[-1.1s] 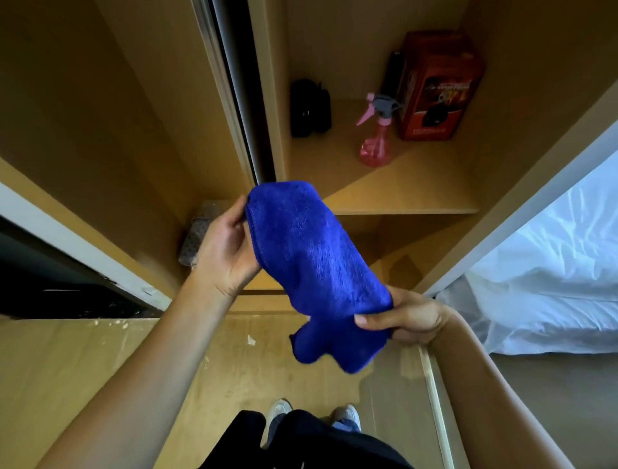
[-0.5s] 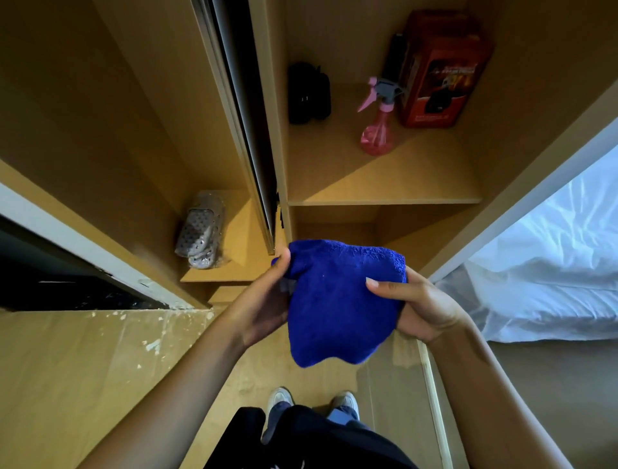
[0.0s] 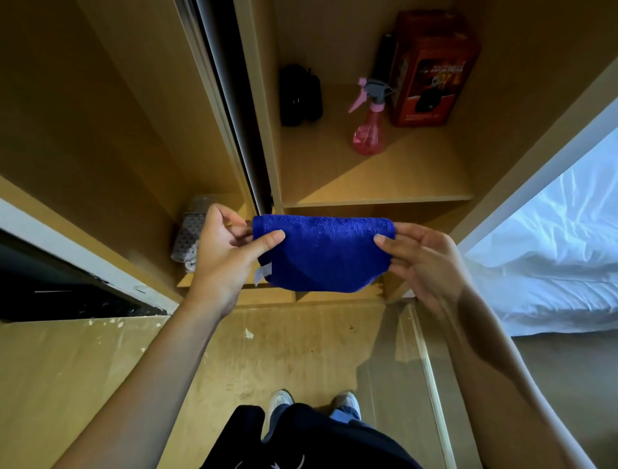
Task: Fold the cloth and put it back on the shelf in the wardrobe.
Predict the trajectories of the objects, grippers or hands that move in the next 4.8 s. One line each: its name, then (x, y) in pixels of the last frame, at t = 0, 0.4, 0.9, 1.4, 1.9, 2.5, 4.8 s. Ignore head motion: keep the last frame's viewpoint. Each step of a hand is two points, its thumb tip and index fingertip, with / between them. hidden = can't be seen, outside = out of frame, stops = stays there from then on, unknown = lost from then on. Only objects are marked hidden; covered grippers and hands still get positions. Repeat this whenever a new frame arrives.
blue microfiber cloth: (323, 252) (317, 265) (319, 221) (330, 253) (325, 263) (319, 272) (301, 280)
left hand: (280, 234)/(253, 223) (271, 226)/(275, 200) (270, 199)/(262, 185) (258, 193)/(309, 206) (303, 273)/(322, 258) (303, 256)/(290, 254) unknown
right hand: (381, 239)/(380, 223) (373, 232)/(371, 210) (369, 199)/(374, 188) (374, 183)/(342, 192) (390, 228)/(356, 236) (368, 244)/(341, 255) (331, 244)/(317, 252)

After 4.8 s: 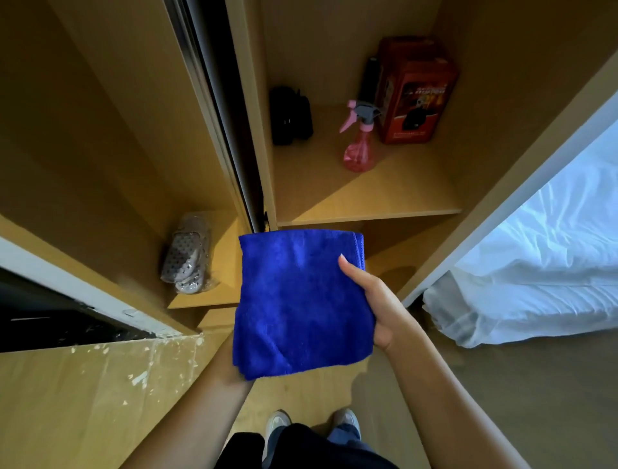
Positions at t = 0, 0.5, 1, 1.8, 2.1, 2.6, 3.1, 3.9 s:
blue microfiber cloth: (303, 302) (326, 314) (344, 301) (428, 198) (413, 177) (411, 177) (412, 165) (415, 167)
right hand: (332, 265)/(317, 273) (357, 274)/(337, 282) (362, 296)/(360, 272) (443, 190)/(445, 175) (434, 167)/(435, 149) (412, 170)/(409, 158) (414, 157)/(409, 147) (403, 167)/(409, 149)

